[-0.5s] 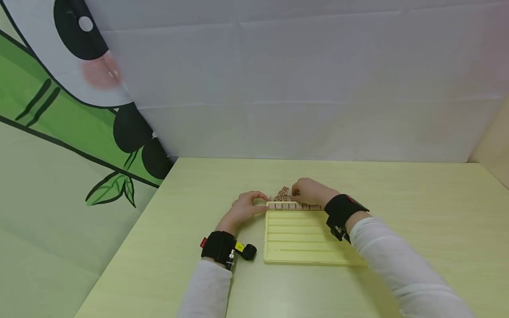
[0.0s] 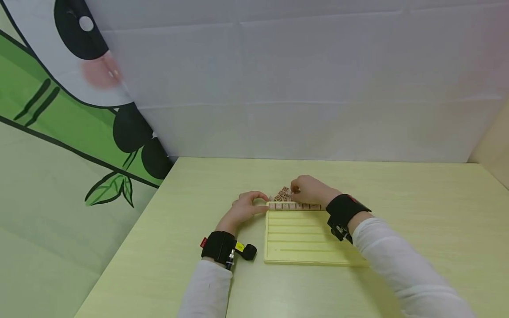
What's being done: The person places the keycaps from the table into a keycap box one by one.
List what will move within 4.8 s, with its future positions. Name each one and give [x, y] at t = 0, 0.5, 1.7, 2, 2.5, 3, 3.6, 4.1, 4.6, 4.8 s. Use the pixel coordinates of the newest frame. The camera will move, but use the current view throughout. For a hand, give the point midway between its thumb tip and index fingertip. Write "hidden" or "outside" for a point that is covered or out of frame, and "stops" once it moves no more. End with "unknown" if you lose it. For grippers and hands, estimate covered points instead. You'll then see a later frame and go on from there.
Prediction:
beige keycap: [294, 192] [304, 189] [321, 184] [323, 184] [321, 195] [323, 188] [322, 189] [324, 199] [327, 211] [327, 213]
left hand: [263, 204] [263, 204] [262, 206] [260, 208] [256, 212] [260, 208] stops
right hand: [284, 196] [294, 189] [311, 182] [314, 182] [310, 190] [311, 187] [313, 190] [315, 199] [319, 212] [320, 213]

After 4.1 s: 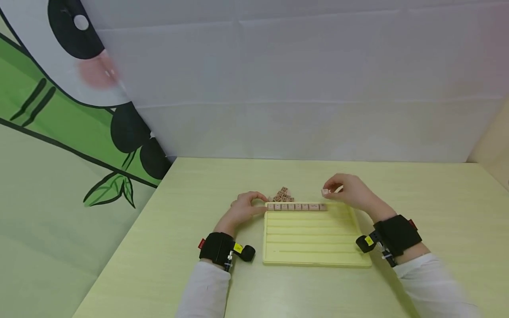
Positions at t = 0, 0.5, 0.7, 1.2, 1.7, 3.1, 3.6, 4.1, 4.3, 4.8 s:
beige keycap: [325, 192] [329, 204] [329, 206] [332, 197] [334, 191] [335, 182] stops
left hand: [261, 204] [261, 205] [261, 204] [265, 198] [267, 195] [268, 192] [268, 194] [264, 200] [261, 204] [261, 204]
right hand: [316, 192] [320, 205] [321, 206] [325, 200] [326, 194] [320, 178] [296, 181] [282, 194] [279, 198] [279, 200]

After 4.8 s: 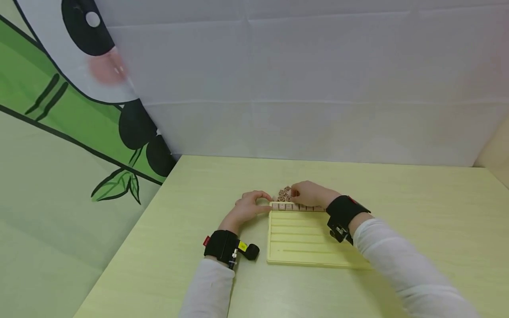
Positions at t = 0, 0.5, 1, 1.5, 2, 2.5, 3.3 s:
beige keycap: [294, 198] [300, 186] [311, 173] [321, 170] [321, 169] [322, 172] hidden
left hand: [266, 203] [272, 194] [273, 191] [275, 187] stops
right hand: [284, 199] [291, 187] [303, 170] [313, 171] [315, 169] [317, 173] unknown

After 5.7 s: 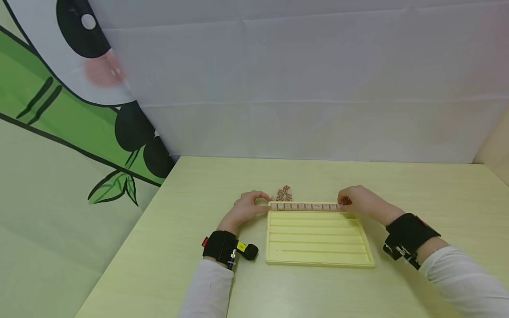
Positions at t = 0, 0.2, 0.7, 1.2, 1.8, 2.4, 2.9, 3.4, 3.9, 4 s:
beige keycap: [289, 193] [289, 193] [289, 193] [289, 193] [289, 193] [291, 185] [298, 171] [310, 163] [329, 165] hidden
right hand: [331, 208] [331, 207] [329, 196] [306, 170] [285, 182] [282, 191] [290, 175] [300, 164] [317, 166] unknown

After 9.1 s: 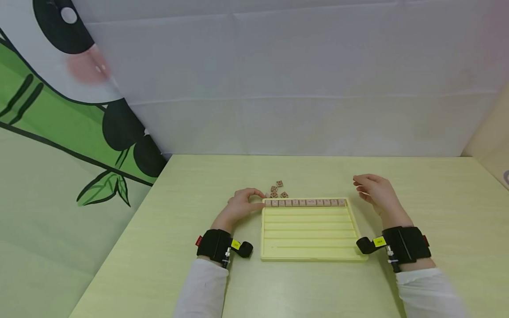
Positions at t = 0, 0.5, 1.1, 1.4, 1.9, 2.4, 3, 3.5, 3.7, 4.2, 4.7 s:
beige keycap: [267, 195] [267, 195] [267, 195] [267, 195] [273, 181] [273, 184] [269, 192] [259, 185] [258, 183] [263, 176] hidden
left hand: [259, 201] [262, 195] [262, 180] [266, 178] [265, 181] [267, 183] [263, 192] [252, 182] [252, 179] [259, 175] unknown
right hand: [343, 177] [343, 180] [337, 184] [337, 184] [336, 183] [335, 186] [335, 197] [334, 199] [335, 196] [335, 192] unknown

